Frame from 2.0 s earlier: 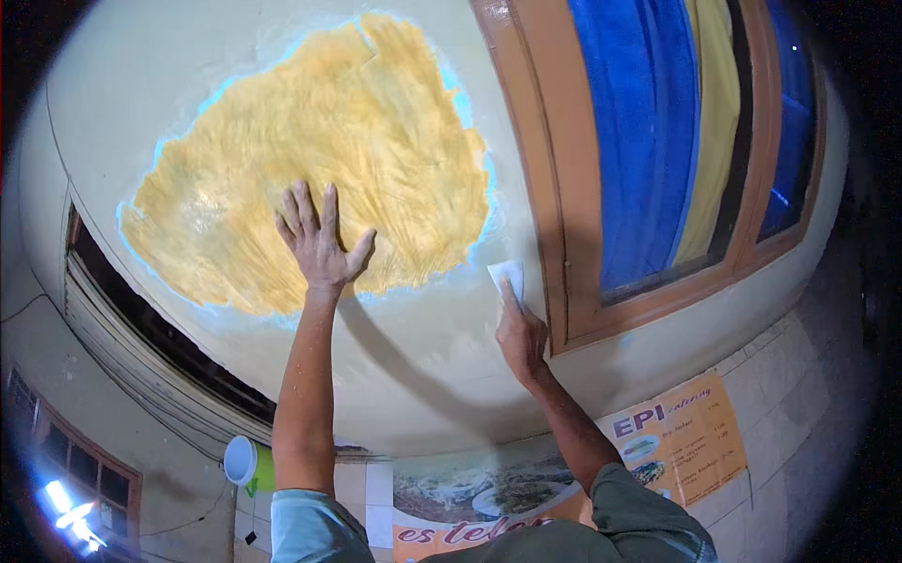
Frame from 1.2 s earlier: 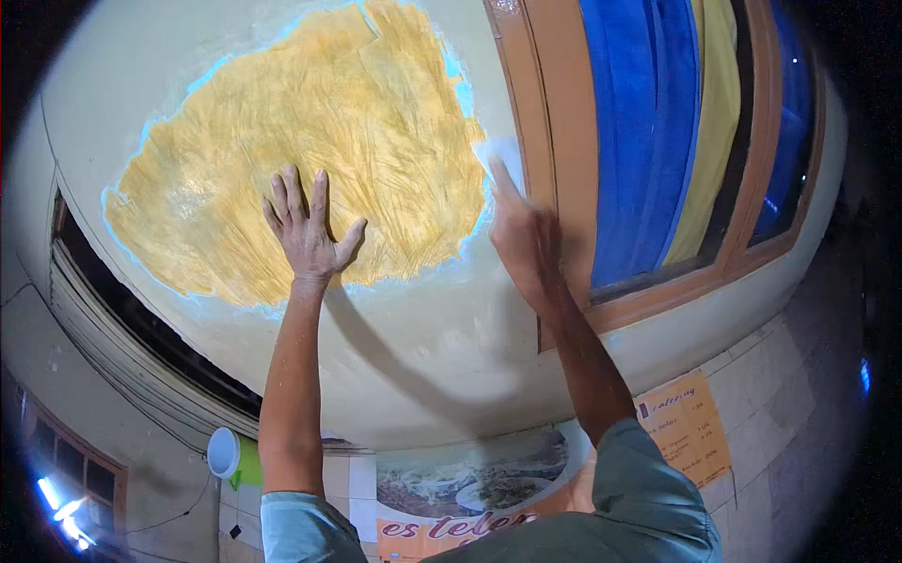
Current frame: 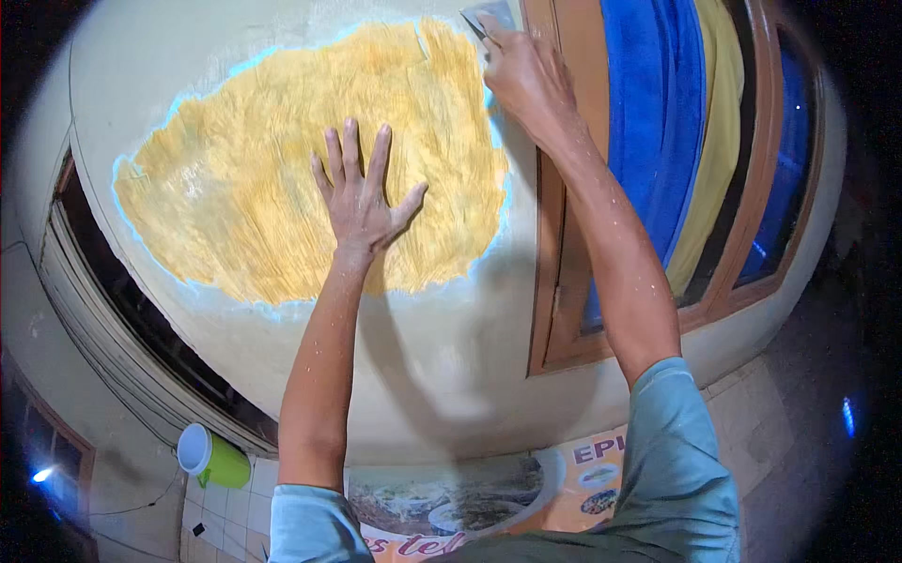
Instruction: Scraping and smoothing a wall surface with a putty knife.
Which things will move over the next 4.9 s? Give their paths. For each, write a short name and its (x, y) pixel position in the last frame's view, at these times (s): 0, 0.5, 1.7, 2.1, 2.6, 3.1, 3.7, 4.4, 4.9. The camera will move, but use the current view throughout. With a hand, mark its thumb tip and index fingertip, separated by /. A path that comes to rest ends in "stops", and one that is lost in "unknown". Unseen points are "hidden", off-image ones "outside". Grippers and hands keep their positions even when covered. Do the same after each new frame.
metal putty knife: (489, 24) (467, 24) (330, 45) (415, 138) (501, 251) (494, 259) (496, 183) (487, 188) (490, 197)
right hand: (500, 72)/(488, 33) (483, 70)/(468, 38) (377, 52)/(360, 36) (371, 59)/(365, 47) (506, 268)/(491, 233) (493, 269)/(489, 233) (490, 206)/(486, 172) (493, 217)/(484, 184) (492, 219)/(484, 188)

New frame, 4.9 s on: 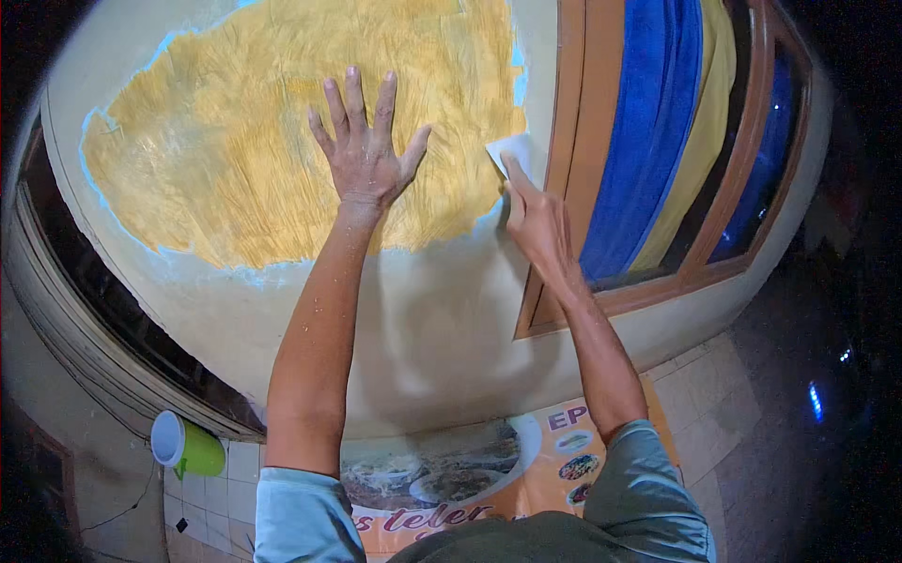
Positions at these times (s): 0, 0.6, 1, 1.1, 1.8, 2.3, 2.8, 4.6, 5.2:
metal putty knife: (512, 156) (516, 148) (519, 164) (521, 162) (515, 106) (524, 228) (514, 195) (496, 140) (506, 130)
right hand: (513, 177)/(506, 147) (519, 178)/(511, 145) (521, 196)/(514, 162) (521, 194)/(515, 160) (518, 138)/(515, 103) (517, 244)/(519, 212) (518, 223)/(514, 187) (505, 167)/(502, 134) (509, 159)/(506, 126)

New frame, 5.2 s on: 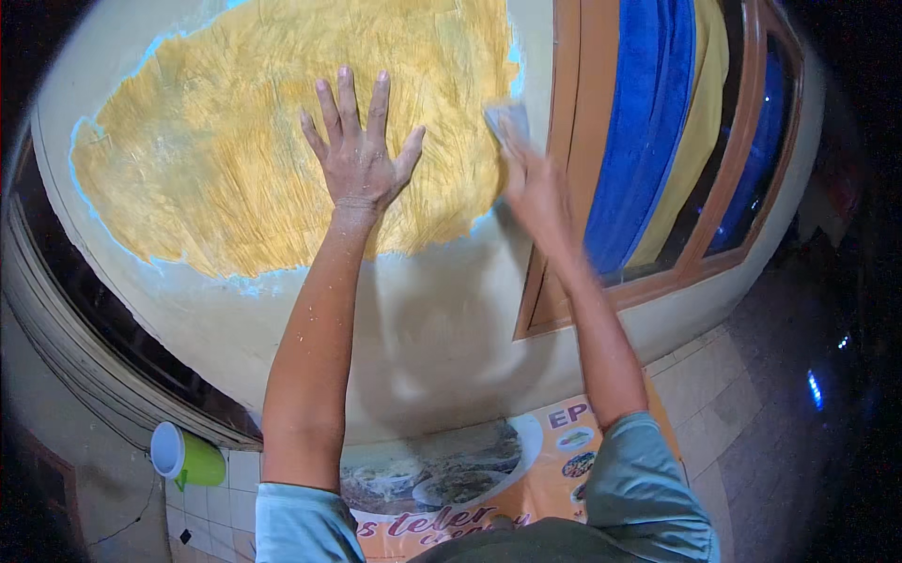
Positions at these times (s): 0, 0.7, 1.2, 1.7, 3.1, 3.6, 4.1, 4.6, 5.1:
metal putty knife: (509, 127) (514, 164) (521, 68) (523, 231) (493, 220) (416, 84) (383, 229) (325, 285) (284, 290)
left hand: (424, 129)/(391, 72) (424, 130)/(390, 73) (429, 130)/(394, 74) (425, 129)/(392, 72) (422, 127)/(390, 71) (361, 194)/(344, 156) (380, 273)/(378, 262) (329, 300)/(346, 315) (292, 317)/(268, 295)
right hand: (513, 156)/(509, 122) (512, 191)/(510, 158) (522, 101)/(520, 74) (519, 256)/(520, 224) (497, 253)/(493, 208) (420, 142)/(411, 93) (378, 262)/(376, 225) (350, 199)/(336, 160) (335, 44)/(317, 6)

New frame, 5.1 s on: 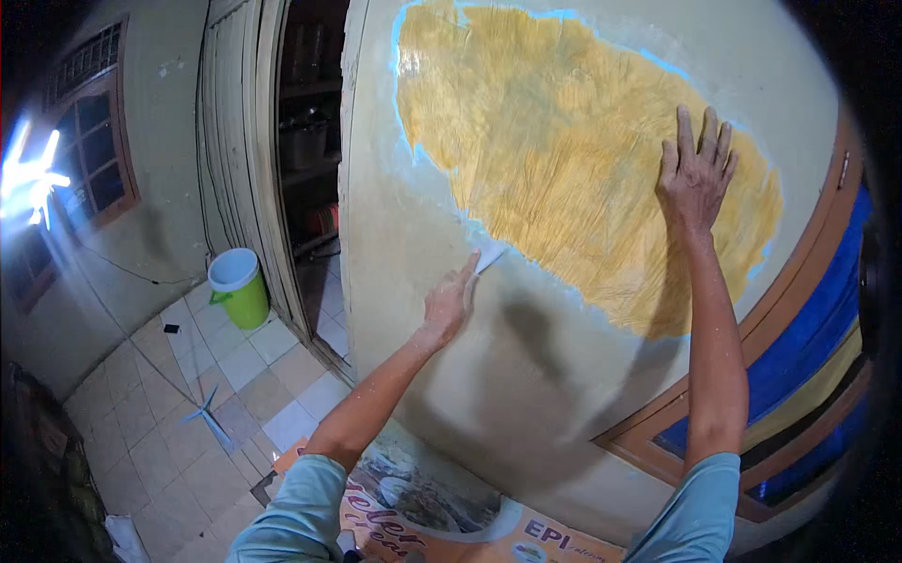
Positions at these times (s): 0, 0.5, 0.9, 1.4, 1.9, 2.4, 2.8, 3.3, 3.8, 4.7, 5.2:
metal putty knife: (485, 258) (455, 255) (447, 192) (434, 182) (416, 169) (425, 210) (406, 167) (418, 192) (457, 227) (432, 177) (425, 156)
left hand: (473, 282)/(470, 250) (462, 284)/(458, 257) (448, 219)/(440, 192) (439, 215)/(431, 180) (429, 202)/(419, 175) (427, 234)/(420, 207) (407, 183)/(398, 160) (413, 207)/(409, 181) (451, 257)/(453, 220) (442, 205)/(432, 179) (433, 183)/(420, 157)
right hand: (672, 140)/(681, 106) (672, 137)/(681, 105) (654, 147)/(650, 109) (584, 150)/(573, 111) stops

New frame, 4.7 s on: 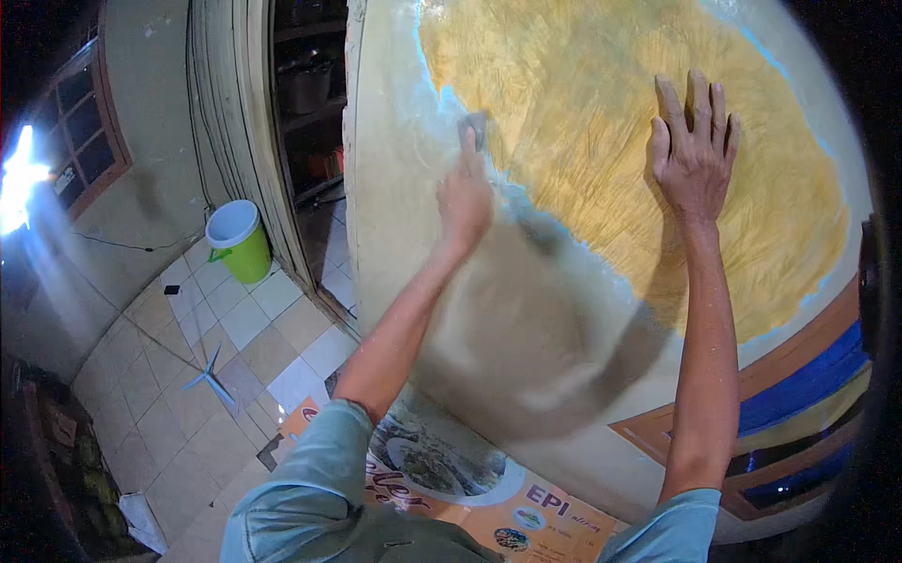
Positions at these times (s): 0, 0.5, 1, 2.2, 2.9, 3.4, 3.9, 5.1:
metal putty knife: (472, 132) (464, 105) (451, 100) (505, 177) (451, 103) (419, 66) (397, 58) (496, 184)
left hand: (484, 167)/(473, 134) (473, 139)/(458, 107) (466, 134)/(456, 115) (503, 203)/(495, 173) (460, 133)/(450, 111) (430, 91)/(428, 86) (414, 79)/(416, 84) (502, 233)/(502, 192)

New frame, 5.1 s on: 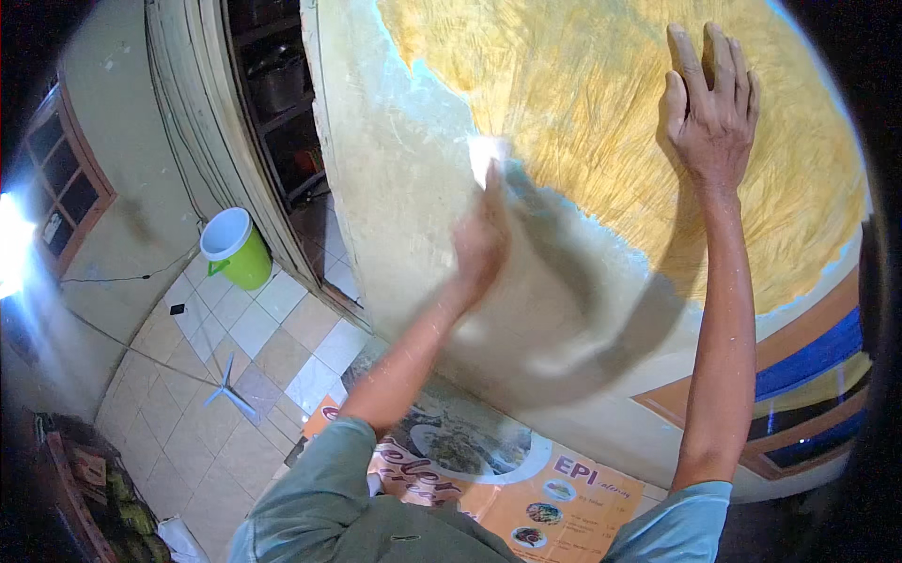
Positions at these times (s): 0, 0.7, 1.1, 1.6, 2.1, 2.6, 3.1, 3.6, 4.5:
metal putty knife: (488, 159) (541, 211) (381, 34) outside outside outside outside outside outside
left hand: (501, 212)/(496, 168) (516, 242)/(517, 202) (396, 63)/(384, 42) outside outside outside outside outside outside
right hand: (685, 76)/(679, 31) (688, 79)/(680, 33) (685, 79)/(678, 32) (688, 84)/(681, 36) (589, 8)/outside outside outside outside outside

